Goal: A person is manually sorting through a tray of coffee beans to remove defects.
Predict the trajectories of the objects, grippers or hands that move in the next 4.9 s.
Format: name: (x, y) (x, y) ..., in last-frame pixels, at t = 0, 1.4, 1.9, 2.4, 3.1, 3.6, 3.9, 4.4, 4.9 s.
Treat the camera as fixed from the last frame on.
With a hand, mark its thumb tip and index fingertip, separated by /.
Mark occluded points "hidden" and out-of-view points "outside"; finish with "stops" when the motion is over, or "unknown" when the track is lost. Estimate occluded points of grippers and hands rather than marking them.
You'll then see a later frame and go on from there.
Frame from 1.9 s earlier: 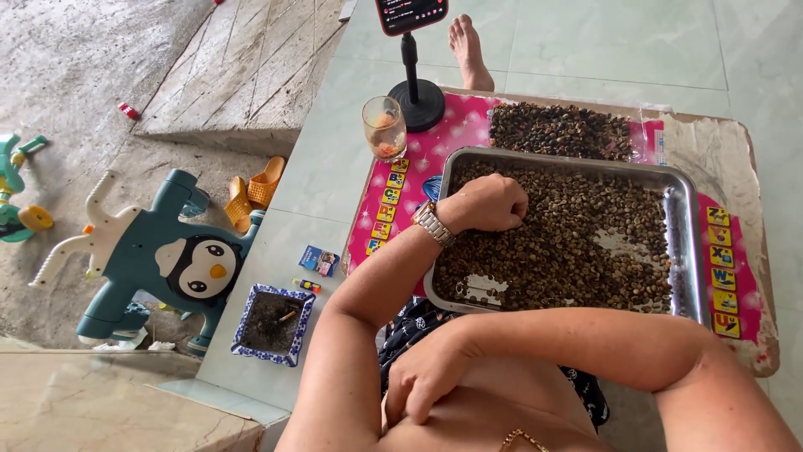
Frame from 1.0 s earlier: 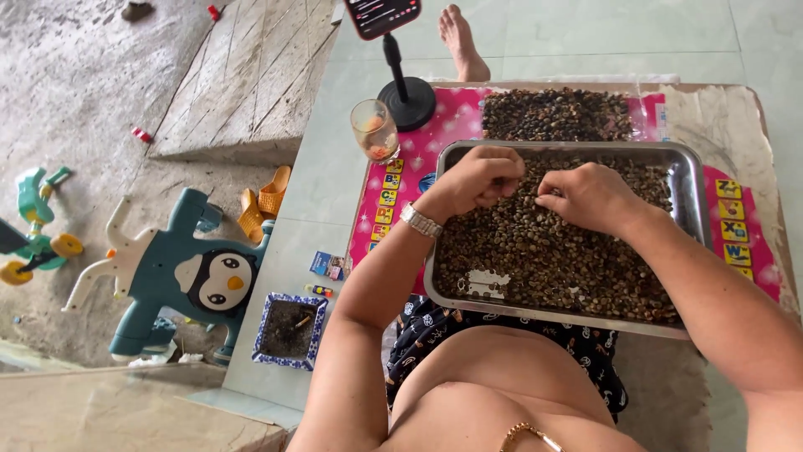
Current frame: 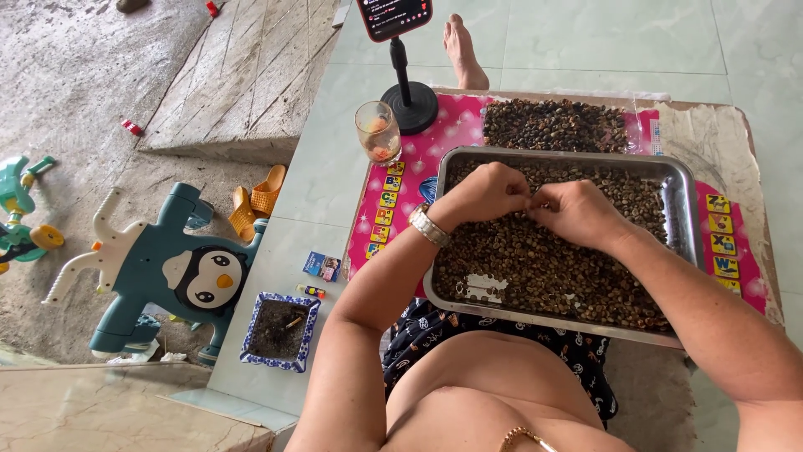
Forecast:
small handful of dark coffee beans: (547, 205) (584, 190) hidden hidden hidden hidden hidden hidden hidden
left hand: (524, 201)/(523, 201) (522, 220)/(520, 216) (535, 191)/(533, 194) (526, 186)/(516, 192) (529, 183)/(525, 189) (518, 208)/(506, 211) (525, 171)/(516, 184) (520, 221)/(510, 223) (518, 192)/(499, 199)
right hand: (535, 212)/(535, 210) (572, 178)/(566, 180) (543, 214)/(544, 209) (532, 217)/(539, 212) (536, 202)/(542, 212) (535, 201)/(552, 203) (550, 178)/(567, 202) (539, 201)/(544, 196) (529, 208)/(532, 213)

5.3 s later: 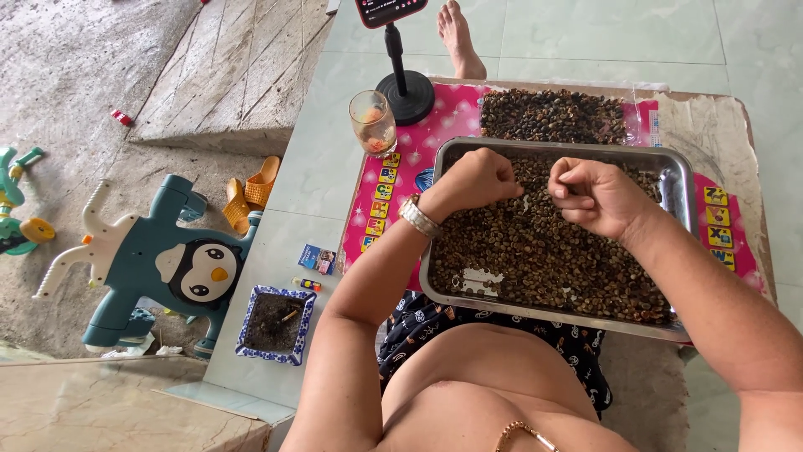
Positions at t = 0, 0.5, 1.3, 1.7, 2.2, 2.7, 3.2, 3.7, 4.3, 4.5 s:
small handful of dark coffee beans: (572, 190) (545, 199) hidden hidden hidden hidden hidden hidden hidden (538, 221)
left hand: (516, 187)/(506, 192) (509, 196)/(502, 201) (510, 209)/(504, 212) (517, 199)/(520, 195) (517, 212)/(507, 212) (513, 199)/(506, 201) (522, 175)/(513, 186) (527, 180)/(506, 194) (509, 197)/(503, 203) (516, 224)/(511, 222)
right hand: (567, 176)/(560, 178) (535, 204)/(533, 197) (543, 185)/(547, 193) (552, 176)/(552, 193) (535, 217)/(533, 213) (534, 209)/(534, 202) (528, 214)/(530, 211) (563, 168)/(562, 173) (526, 228)/(523, 220) (526, 233)/(527, 229)

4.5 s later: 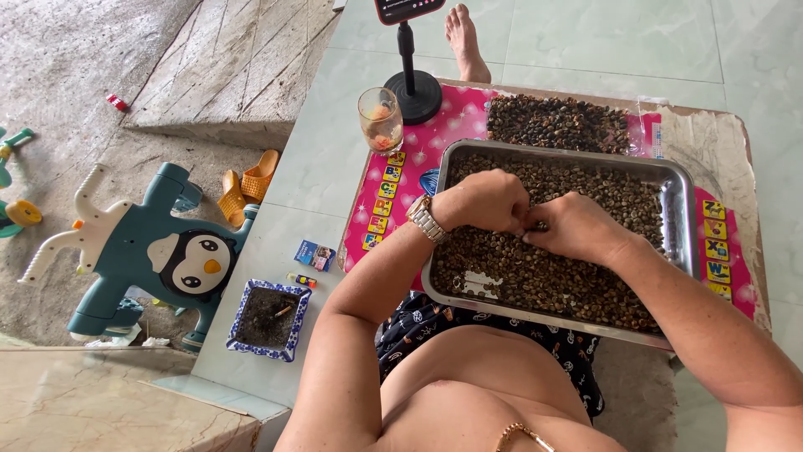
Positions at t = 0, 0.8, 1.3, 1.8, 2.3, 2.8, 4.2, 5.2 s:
left hand: (519, 228)/(513, 226) (527, 184)/(527, 191) (534, 182)/(510, 196) (514, 200)/(508, 205) (517, 216)/(507, 219) (526, 170)/(516, 180) (529, 133)/(524, 146) (524, 201)/(523, 201)
right hand: (528, 238)/(528, 234) (528, 231)/(527, 222) (524, 225)/(524, 221) (531, 228)/(534, 223) (557, 186)/(560, 197) (517, 222)/(515, 215) (547, 131)/(555, 139) (536, 200)/(534, 200)

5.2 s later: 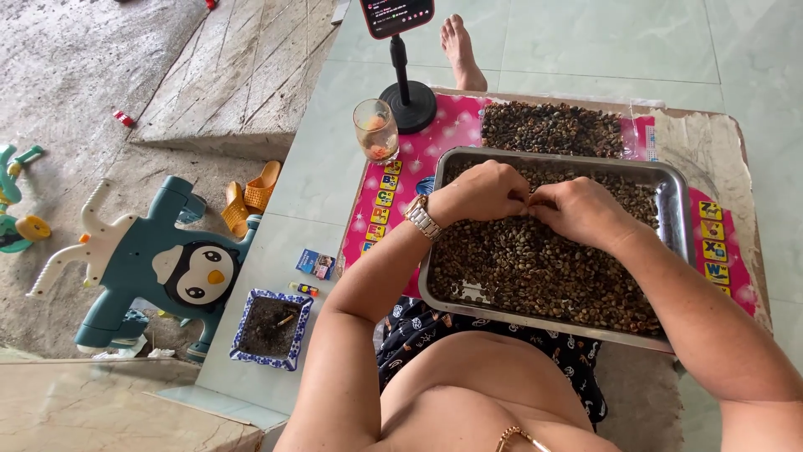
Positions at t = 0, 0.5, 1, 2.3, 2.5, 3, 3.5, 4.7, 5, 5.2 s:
left hand: (523, 209)/(521, 208) (517, 231)/(505, 229) (525, 219)/(518, 217) (514, 185)/(529, 189) (527, 201)/(520, 204) (520, 217)/(518, 217) (521, 204)/(512, 204) (523, 228)/(513, 230) (536, 205)/(520, 209) (528, 208)/(527, 203)
right hand: (535, 208)/(533, 208) (535, 227)/(533, 219) (536, 210)/(537, 213) (541, 209)/(546, 196) (547, 220)/(547, 213) (540, 224)/(545, 206) (544, 211)/(552, 205) (544, 229)/(548, 230) (546, 215)/(554, 225) (567, 196)/(561, 206)

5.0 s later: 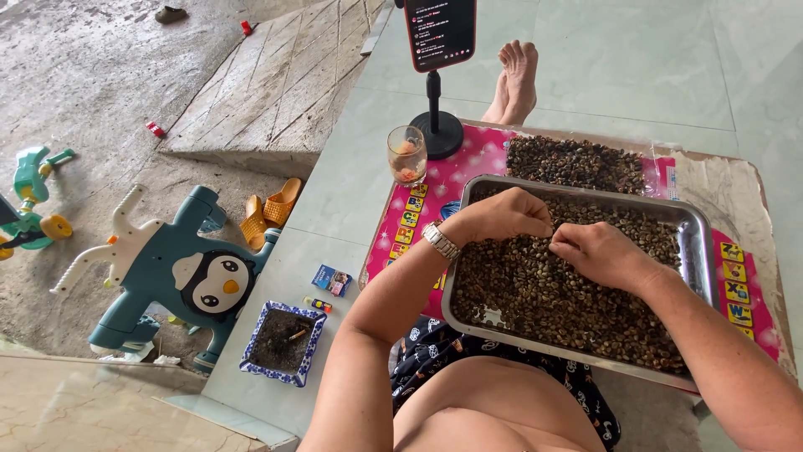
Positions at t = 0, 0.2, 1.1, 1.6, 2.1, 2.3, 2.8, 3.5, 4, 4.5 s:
left hand: (547, 234)/(531, 236) (539, 236)/(538, 231) (539, 226)/(527, 231) (553, 213)/(544, 223) (532, 259)/(528, 254) (527, 250)/(518, 253) (525, 259)/(514, 259) (550, 233)/(535, 241) (537, 223)/(546, 226) (529, 266)/(521, 260)
right hand: (556, 244)/(564, 255) (578, 226)/(571, 236) (553, 258)/(556, 257) (576, 220)/(576, 226) (549, 278)/(548, 266) (551, 265)/(552, 259) (557, 251)/(563, 250) (551, 269)/(552, 259) (552, 259)/(554, 256) (550, 265)/(555, 262)

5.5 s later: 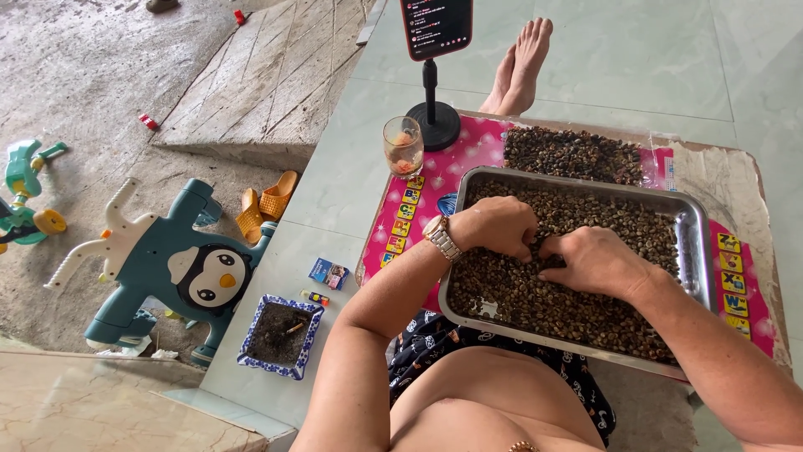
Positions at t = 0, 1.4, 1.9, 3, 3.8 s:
left hand: (528, 255)/(519, 247) (528, 252)/(523, 250) (521, 263)/(518, 260) (537, 225)/(534, 218) (524, 248)/(513, 249)
right hand: (546, 273)/(551, 262) (541, 287)/(534, 276) (544, 264)/(546, 258) (552, 251)/(556, 245) (550, 248)/(553, 251)

